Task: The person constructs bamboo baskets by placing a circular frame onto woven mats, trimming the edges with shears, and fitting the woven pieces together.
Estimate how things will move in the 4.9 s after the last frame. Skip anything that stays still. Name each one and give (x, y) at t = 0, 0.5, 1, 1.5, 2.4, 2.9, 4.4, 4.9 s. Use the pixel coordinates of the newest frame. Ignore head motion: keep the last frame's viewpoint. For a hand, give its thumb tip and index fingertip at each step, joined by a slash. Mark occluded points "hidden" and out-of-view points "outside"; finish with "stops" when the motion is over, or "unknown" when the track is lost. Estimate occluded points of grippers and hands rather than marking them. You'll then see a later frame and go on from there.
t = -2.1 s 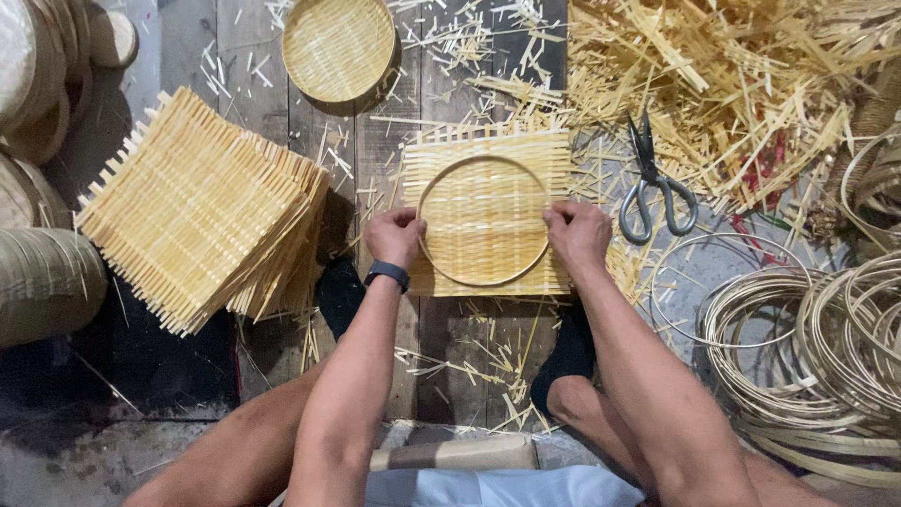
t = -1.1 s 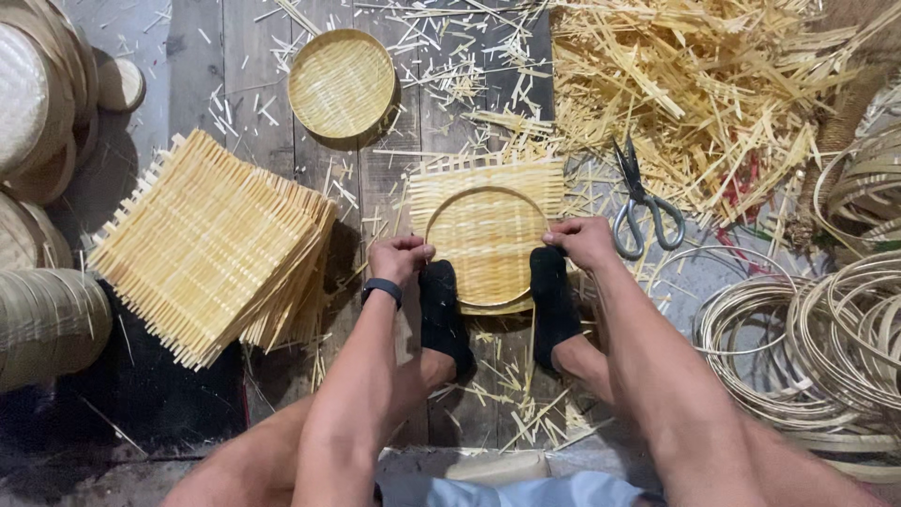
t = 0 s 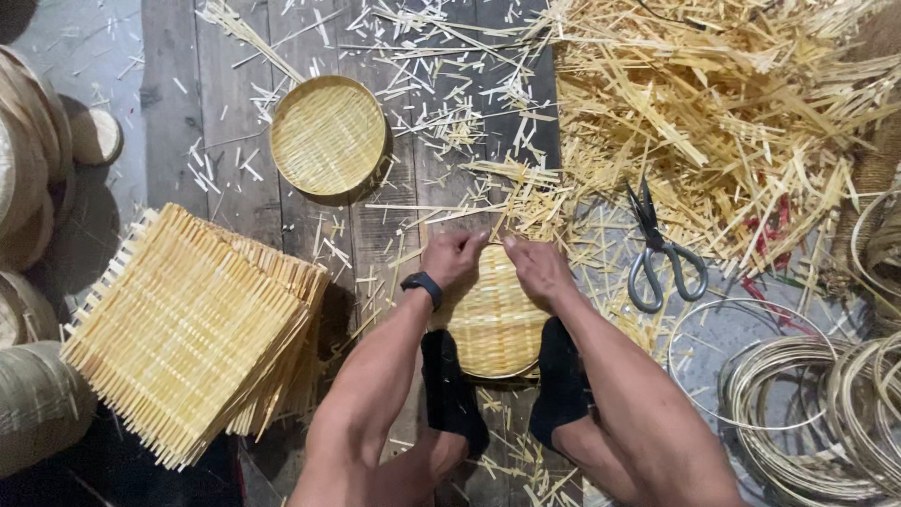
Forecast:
thin bamboo hoop: (496, 310) (512, 279) (516, 307) (512, 296) (522, 308) (526, 312) (516, 313) (514, 313)
woven bamboo mat: (496, 307) (512, 287) (519, 304) (515, 295) (523, 305) (524, 309) (517, 313) (515, 313)
round wooden mold with handle: hidden (506, 302) (513, 307) (514, 295) (525, 308) (529, 312) (519, 316) (517, 313)
large metal shears: (657, 249) (659, 235) (654, 242) (634, 305) (609, 297) (579, 279) stops
left hand: (483, 233)/(476, 250) (501, 263)/(491, 236) (504, 344)/(477, 304) (543, 316)/(511, 257) (558, 325)/(523, 267) (547, 347)/(542, 278) (541, 335)/(524, 290) (524, 353)/(541, 315)
right hand: (510, 237)/(522, 269) (665, 247)/(686, 253) (645, 286)/(679, 265) (619, 333)/(637, 330) (614, 305)/(627, 299) (611, 280)/(620, 281) (594, 294)/(621, 283) (600, 287)/(614, 286)

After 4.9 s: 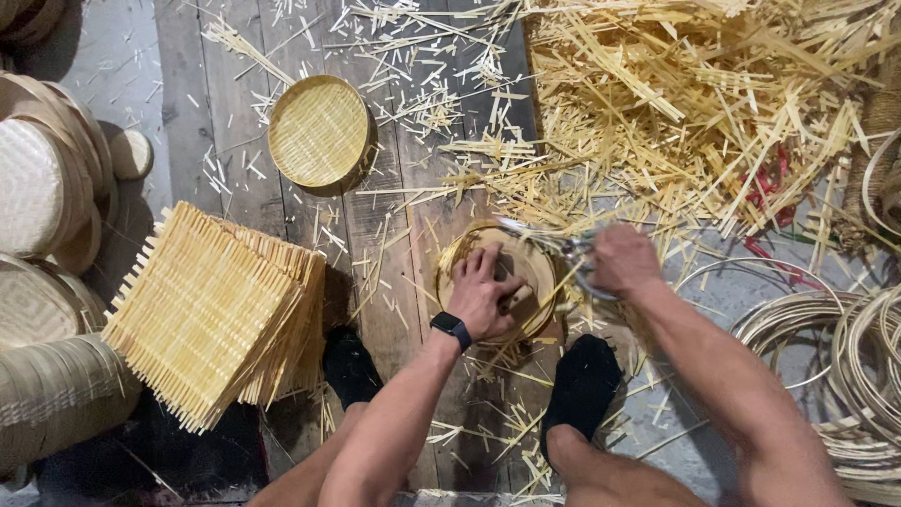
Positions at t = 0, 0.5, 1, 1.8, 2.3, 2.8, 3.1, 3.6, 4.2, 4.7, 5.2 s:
thin bamboo hoop: (497, 282) (488, 288) (496, 286) (491, 292) (498, 291) (505, 299) (498, 296) (508, 306) (497, 293) (503, 273) (516, 277)
woven bamboo mat: (497, 282) (488, 288) (496, 286) (491, 292) (498, 291) (505, 299) (498, 296) (508, 306) (497, 292) hidden hidden
round wooden mold with handle: (500, 282) (489, 288) (497, 286) (493, 293) (499, 293) (505, 301) (498, 298) (505, 307) (498, 293) (507, 277) (522, 283)
large metal shears: (566, 246) (576, 255) (569, 249) (556, 249) (657, 225) stops
left hand: (507, 321)/(523, 283) (517, 310)/(486, 253) (503, 315)/(502, 250) (474, 324)/(525, 286) (492, 253)/(489, 230) (512, 238)/(506, 236) (459, 243)/(455, 237) (451, 290)/(446, 291) (455, 306)/(452, 307) (458, 289)/(468, 278) (474, 266)/(483, 259)
right hand: (595, 256)/(611, 255) (601, 253)/(615, 244) (606, 250)/(613, 245) (589, 259)/(598, 251) (654, 250)/(657, 246) (555, 287)/(557, 291) (553, 299)/(559, 308) (558, 305)/(560, 307) (537, 323)/(565, 294) (498, 324)/(529, 257) (503, 324)/(549, 265)

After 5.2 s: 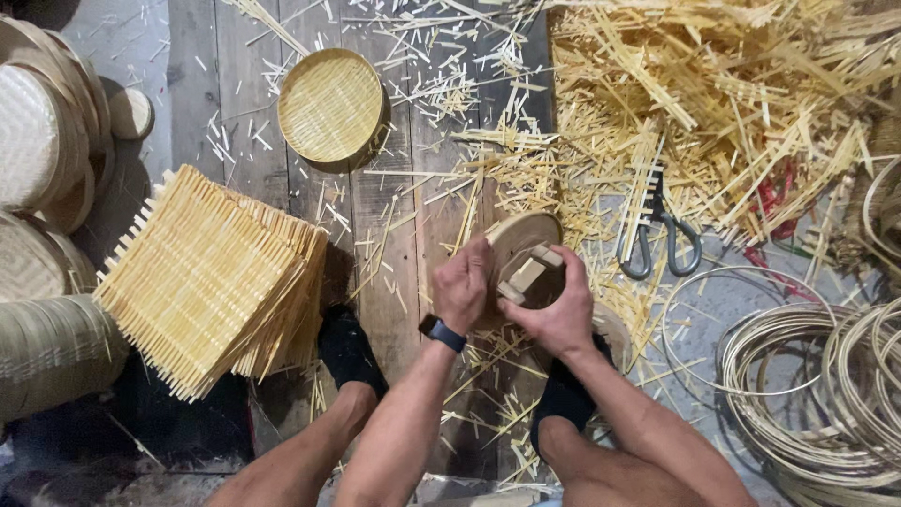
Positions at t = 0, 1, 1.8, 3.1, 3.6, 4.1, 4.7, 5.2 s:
thin bamboo hoop: (518, 259) (446, 191) (312, 97) (327, 92) stops
woven bamboo mat: hidden (446, 191) (313, 98) (327, 94) stops
round wooden mold with handle: (525, 265) (570, 289) (528, 303) (498, 258) hidden hidden hidden hidden
woven bamboo mat: (196, 280) (196, 280) (196, 280) (221, 202) (491, 257) (489, 248) (487, 240) (487, 240)
thin bamboo hoop: (748, 330) (748, 330) (748, 330) (748, 330) (748, 330) (748, 330) (810, 254) (547, 273)
left hand: (479, 244)/(487, 239) (440, 249)/(446, 238) (359, 158)/(356, 147) (299, 277)/(294, 254) (435, 265)/(411, 247) (426, 257)/(409, 245) (442, 228)/(438, 211) (461, 205)/(472, 232)
right hand: (504, 303)/(555, 248) (606, 300)/(593, 267) (571, 302)/(557, 278) (582, 285)/(564, 288) (544, 267)/(549, 260) (611, 295)/(632, 276) (840, 288)/(822, 290) (649, 215)/(631, 248)

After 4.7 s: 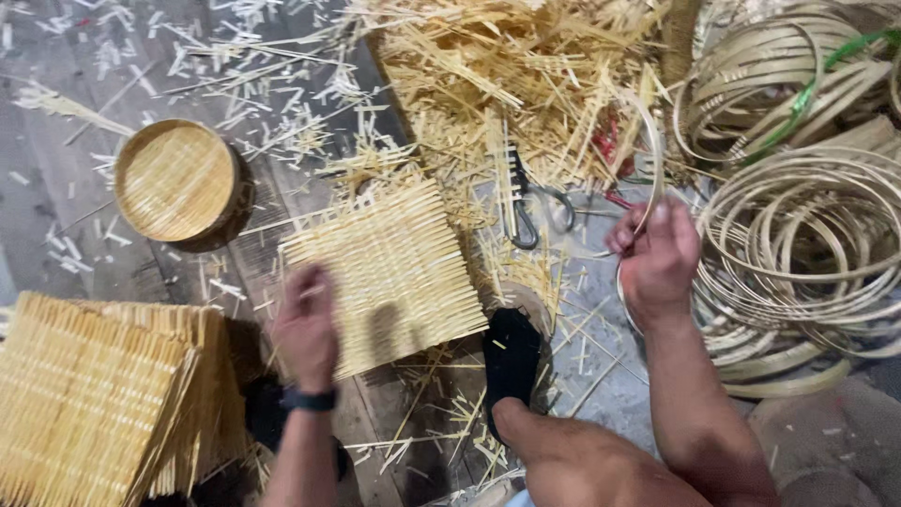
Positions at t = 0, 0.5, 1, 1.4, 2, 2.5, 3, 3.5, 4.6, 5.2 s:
thin bamboo hoop: (626, 197) (447, 283) (418, 272) (410, 249) (400, 276) (401, 266) (400, 268) (402, 263) (403, 286) (406, 279)
left hand: (322, 277)/(316, 263) (334, 250)/(354, 271) (319, 281)/(346, 287) (243, 288)/(263, 275) (241, 284)/(257, 310) (322, 299)/(314, 295) (331, 299)/(325, 298) (334, 300)/(330, 299) (348, 227)/(353, 225) (360, 232)/(355, 234)
right hand: (641, 214)/(631, 220) (492, 205)/(491, 237) (440, 225)/(436, 227) (428, 183)/(431, 219) (416, 203)/(434, 236) (430, 250)/(435, 235) (430, 255)/(436, 243) (436, 255)/(442, 244) (375, 277)/(394, 253) (429, 209)/(440, 208)

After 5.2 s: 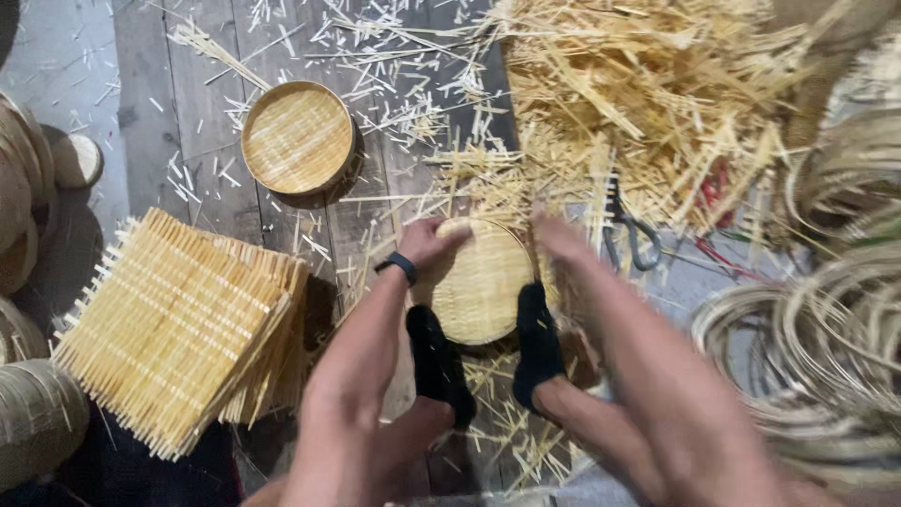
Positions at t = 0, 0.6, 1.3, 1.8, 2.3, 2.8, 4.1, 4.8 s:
round wooden mold with handle: hidden (470, 299) (485, 296) (492, 296) (502, 306) (494, 304) (484, 304) (482, 311)
large metal shears: (622, 221) (610, 232) (600, 313) (567, 274) (552, 264) (547, 262) (552, 268) (554, 272)
woven bamboo mat: (479, 279) (472, 300) (481, 297) (489, 300) (496, 305) (489, 302) (482, 301) (479, 311)
thin bamboo hoop: (479, 279) (471, 299) (484, 297) (490, 298) (499, 306) (494, 304) (484, 304) (482, 311)
left hand: (463, 224)/(454, 225) (442, 337)/(449, 327) (508, 322)/(496, 282) (511, 319)/(475, 258) (508, 337)/(504, 262) (510, 317)/(479, 263) (515, 300)/(477, 271) (509, 330)/(498, 288)
right hand: (531, 218)/(538, 219) (612, 277)/(628, 264) (593, 328)/(608, 325) (576, 285)/(590, 271) (567, 278)/(587, 267) (574, 274)/(584, 266) stops

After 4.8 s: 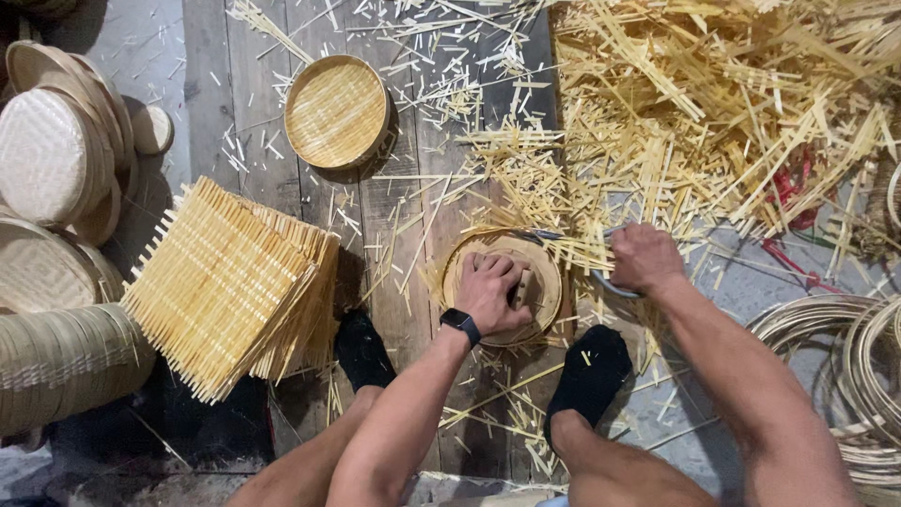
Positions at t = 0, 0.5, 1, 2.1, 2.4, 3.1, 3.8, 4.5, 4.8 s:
round wooden mold with handle: (501, 287) (501, 287) (497, 290) (496, 279) (500, 283) (515, 302) (512, 307) (511, 271) (508, 257)
large metal shears: (591, 252) (581, 250) (590, 253) (583, 255) (577, 258) (673, 228) stops
woven bamboo mat: (500, 286) (501, 287) (497, 290) (496, 279) (500, 283) (515, 302) (512, 307) (511, 271) (505, 252)
thin bamboo hoop: (501, 287) (501, 287) (497, 290) (496, 279) (500, 283) (515, 302) (512, 307) (511, 271) (505, 252)
left hand: (527, 310)/(521, 265) (523, 315)/(526, 288) (528, 287)/(482, 245) (502, 312)/(528, 271) (500, 313)/(533, 288) (507, 244)/(503, 241) (462, 294)/(456, 294) (487, 313)/(490, 311) (466, 299)/(465, 295)
right hand: (618, 258)/(624, 247) (616, 263)/(622, 248) (620, 274)/(631, 255) (608, 264)/(621, 257) (612, 265)/(615, 259) (561, 277)/(568, 276) (566, 306)/(573, 308) (560, 298)/(561, 303) (559, 290)/(573, 277)

